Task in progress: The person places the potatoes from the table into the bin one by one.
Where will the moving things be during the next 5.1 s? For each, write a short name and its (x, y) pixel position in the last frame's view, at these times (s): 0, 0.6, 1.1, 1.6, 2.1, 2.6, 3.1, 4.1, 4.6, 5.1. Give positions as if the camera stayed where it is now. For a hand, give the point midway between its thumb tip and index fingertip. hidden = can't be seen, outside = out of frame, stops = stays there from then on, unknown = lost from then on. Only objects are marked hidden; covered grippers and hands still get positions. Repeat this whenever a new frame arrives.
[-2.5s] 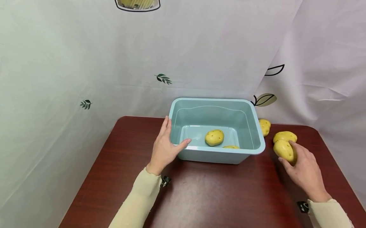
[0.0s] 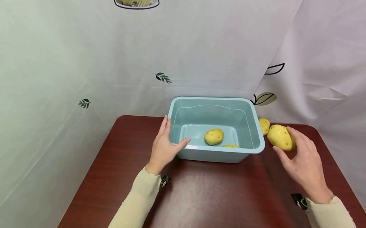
yellow potato: (280, 137) (278, 135) (275, 132) (268, 131) (258, 130) (252, 128) (244, 127) (239, 127) (239, 129) (229, 128)
right hand: (283, 140) (280, 137) (277, 135) (268, 133) (257, 132) (250, 131) (243, 130) stops

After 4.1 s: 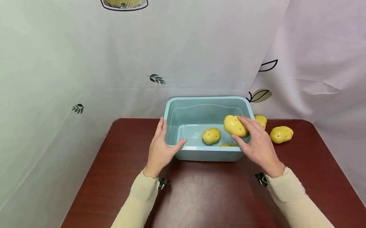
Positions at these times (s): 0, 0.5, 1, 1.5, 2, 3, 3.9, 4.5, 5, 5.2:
yellow potato: (235, 126) (235, 128) (225, 127) stops
right hand: (234, 129) (234, 129) (236, 129) (242, 127) (252, 126) (273, 126) (281, 132) stops

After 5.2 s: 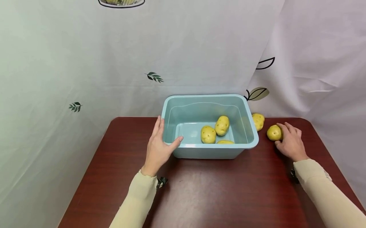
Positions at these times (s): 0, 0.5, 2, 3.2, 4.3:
yellow potato: (275, 132) (276, 132) (281, 133) (277, 130) (274, 125)
right hand: (279, 133) (280, 133) (285, 133) (280, 130) (275, 126)

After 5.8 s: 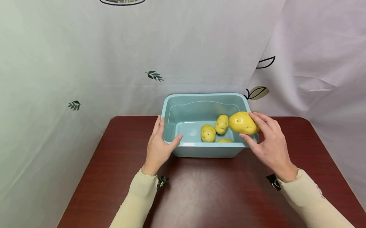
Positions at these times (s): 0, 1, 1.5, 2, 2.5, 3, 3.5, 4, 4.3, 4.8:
yellow potato: (244, 124) (233, 125) (231, 126) (225, 133) stops
right hand: (245, 126) (234, 127) (231, 128) (234, 127) (245, 124) (257, 121) (264, 120) (265, 121) (264, 121) (258, 120)

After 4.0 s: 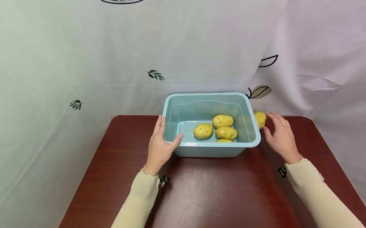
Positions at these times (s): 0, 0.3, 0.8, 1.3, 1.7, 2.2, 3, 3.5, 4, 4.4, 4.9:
yellow potato: (260, 120) (260, 120) (260, 120) (259, 120) (258, 121) (259, 122) (262, 123) (265, 123) (265, 124) (266, 123) (268, 122)
right hand: (267, 120) (266, 120) (261, 120) (256, 123) (255, 122) (259, 123) (263, 124) (266, 124) stops

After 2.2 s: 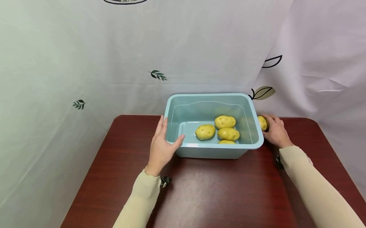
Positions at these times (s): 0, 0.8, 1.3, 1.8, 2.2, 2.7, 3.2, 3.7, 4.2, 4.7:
yellow potato: (262, 123) (266, 124) (268, 124) (269, 125) (270, 125) (271, 123) (274, 120) (279, 118) (275, 118) (267, 120)
right hand: (262, 124) (267, 126) (269, 125) (270, 126) (271, 126) (272, 124) (276, 122) (281, 120) (276, 120) (268, 122)

